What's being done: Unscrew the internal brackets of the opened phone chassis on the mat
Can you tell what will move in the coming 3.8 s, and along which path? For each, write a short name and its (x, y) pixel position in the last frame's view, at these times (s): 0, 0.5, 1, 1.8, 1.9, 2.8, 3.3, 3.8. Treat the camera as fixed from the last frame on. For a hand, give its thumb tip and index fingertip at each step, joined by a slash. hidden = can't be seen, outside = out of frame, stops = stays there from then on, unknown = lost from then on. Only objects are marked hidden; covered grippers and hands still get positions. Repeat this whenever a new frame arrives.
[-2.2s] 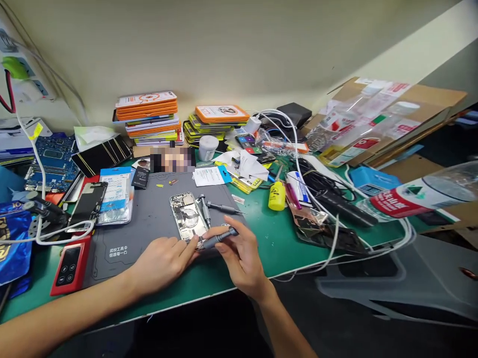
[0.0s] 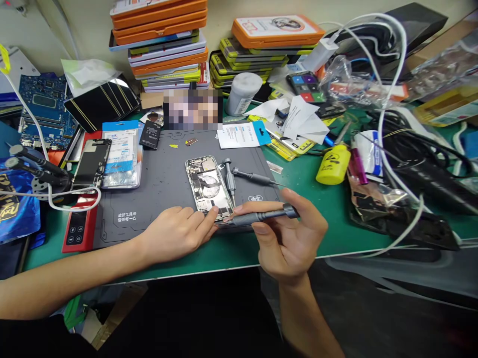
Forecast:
gray precision screwdriver: (258, 217) (259, 214) (259, 215) (276, 210) (279, 208) (290, 204) (299, 206) (277, 204)
left hand: (216, 227)/(215, 210) (215, 227)/(215, 209) (215, 226)/(216, 209) (216, 227)/(216, 210) (217, 227)/(216, 210) (210, 226)/(217, 210) (207, 225)/(224, 214) (207, 226)/(225, 214)
right hand: (251, 224)/(288, 192) (251, 225)/(287, 194) (250, 224)/(287, 194) (261, 218)/(311, 188) (264, 215)/(316, 186) (272, 216)/(338, 183) (266, 208)/(298, 175) (262, 213)/(306, 185)

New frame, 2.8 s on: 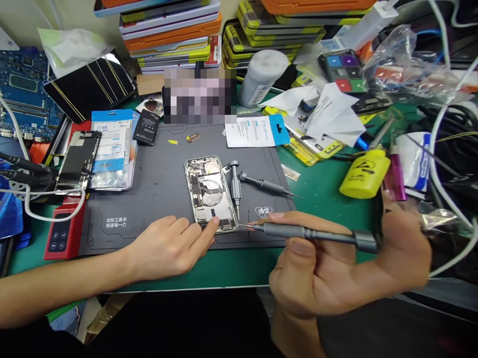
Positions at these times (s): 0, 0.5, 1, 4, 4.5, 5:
gray precision screwdriver: (308, 234) (319, 234) (291, 229) hidden hidden (281, 235)
left hand: (207, 237)/(216, 221) (203, 238)/(224, 228) stops
right hand: (282, 241)/(386, 221) (274, 227)/(323, 195) (269, 234)/(338, 218) unknown

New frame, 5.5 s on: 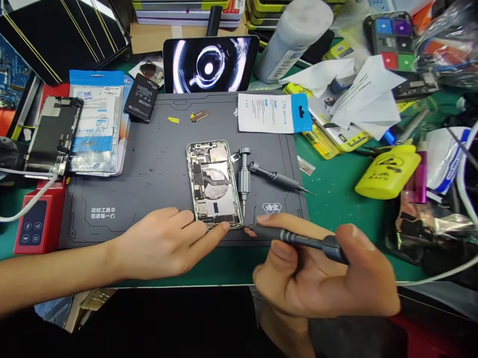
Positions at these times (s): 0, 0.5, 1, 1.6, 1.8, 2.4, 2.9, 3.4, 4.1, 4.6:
gray precision screwdriver: (291, 238) (315, 236) (329, 252) (330, 249) (331, 249) (329, 248) (328, 245) (345, 236) (307, 223) (302, 225)
left hand: (203, 235)/(225, 225) (221, 253)/(229, 224) (206, 112)/(213, 70) (202, 110)/(208, 63) (200, 113)/(203, 74) (174, 124)/(185, 72) (192, 151)/(205, 116) (250, 256)/(260, 215) (248, 256)/(271, 235) (247, 250)/(265, 242)
right hand: (265, 235)/(354, 235) (279, 239)/(379, 233) (284, 249)/(418, 251) (289, 247)/(433, 245) (289, 248)/(435, 245) (291, 247)/(426, 242) (290, 243)/(428, 232) (326, 238)/(421, 203) (300, 228)/(356, 193) (298, 228)/(344, 192)

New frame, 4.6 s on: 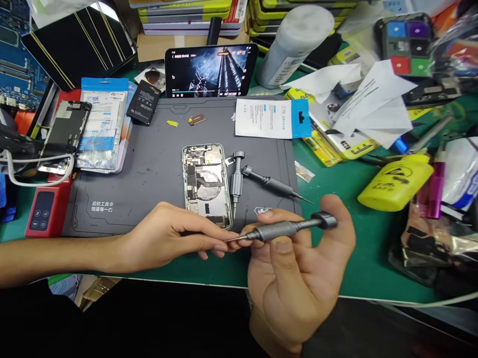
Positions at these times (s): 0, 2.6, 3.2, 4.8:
gray precision screwdriver: (284, 229) hidden (254, 242) (335, 243)
left hand: (229, 249)/(246, 242) (205, 233)/(212, 226) (202, 237)/(208, 228) (203, 235)/(222, 224)

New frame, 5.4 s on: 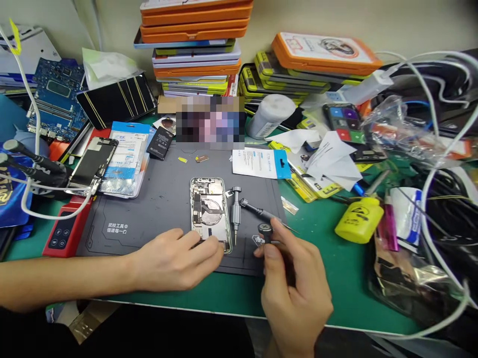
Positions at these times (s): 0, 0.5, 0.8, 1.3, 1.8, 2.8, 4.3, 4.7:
gray precision screwdriver: (265, 237) (319, 274) (321, 271) (286, 302) (256, 292) (275, 260) (260, 248) (243, 247)
left hand: (209, 254)/(217, 247) (217, 268)/(219, 250) (214, 265)/(217, 250) (232, 305)/(230, 268) (229, 287)/(212, 270) (220, 295)/(226, 277) (217, 310)/(227, 288) (218, 307)/(227, 289)
right hand: (266, 246)/(273, 221) (302, 266)/(398, 274) (300, 262)/(352, 257) (286, 298)/(328, 299) (258, 296)/(264, 294) (248, 253)/(291, 253) (232, 244)/(297, 237) (218, 244)/(262, 238)

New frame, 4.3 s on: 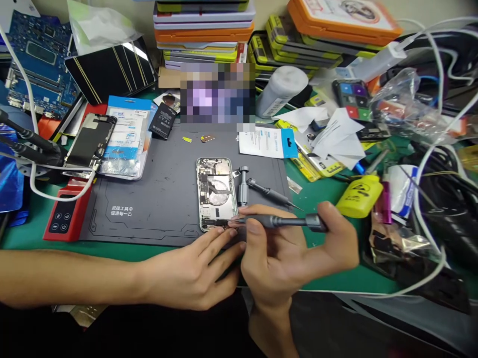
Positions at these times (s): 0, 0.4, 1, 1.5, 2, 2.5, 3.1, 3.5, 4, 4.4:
gray precision screwdriver: (275, 221) (255, 222) (242, 224) (238, 224) (245, 223) (248, 224) (265, 223) (261, 223) (263, 222) (257, 221)
left hand: (224, 283)/(233, 264) (225, 280)/(233, 264) (228, 281)/(227, 267) (232, 271)/(200, 268) (215, 221)/(208, 225) (219, 222)/(213, 218) (216, 219)/(211, 222) (205, 214)/(211, 217) (212, 216)/(215, 215) (205, 216)/(209, 220)
right hand: (241, 221)/(322, 204) (225, 222)/(282, 208) (220, 222)/(251, 208) (221, 229)/(259, 219) (232, 232)/(268, 215) (238, 235)/(280, 215) (239, 227)/(312, 212) (241, 227)/(307, 210) (239, 227)/(301, 215) (237, 226)/(291, 211)

